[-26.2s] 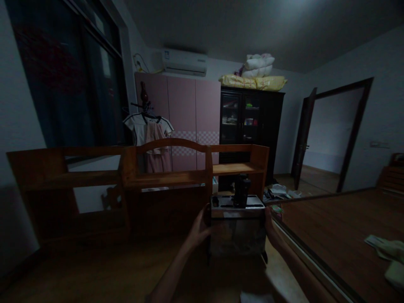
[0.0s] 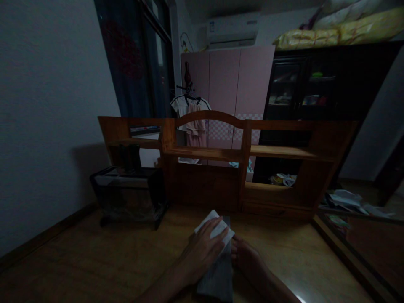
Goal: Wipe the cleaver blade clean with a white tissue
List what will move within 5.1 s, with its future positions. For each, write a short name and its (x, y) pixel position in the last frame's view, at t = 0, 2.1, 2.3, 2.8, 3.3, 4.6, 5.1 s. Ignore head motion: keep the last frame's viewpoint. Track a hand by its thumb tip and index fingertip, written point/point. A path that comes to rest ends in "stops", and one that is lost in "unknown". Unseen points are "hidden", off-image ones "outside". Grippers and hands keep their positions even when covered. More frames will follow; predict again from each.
steel cleaver with black handle: (217, 263) (224, 247) (225, 249) (225, 251) (224, 250) (227, 251) (224, 243)
white tissue: (215, 231) (224, 240) (230, 249) (230, 247) (225, 230) (229, 230) (227, 244)
left hand: (222, 246)/(230, 230) (224, 254)/(230, 237) (227, 259)/(232, 239) (230, 261)/(236, 248) (223, 246)/(229, 230) (225, 241)/(236, 230) (223, 254)/(236, 242)
right hand: (232, 242)/(226, 237) (238, 234)/(234, 227) (238, 234)/(233, 228) (239, 234)/(233, 231) (240, 232)/(233, 228) (246, 228)/(237, 225) (245, 233)/(239, 228)

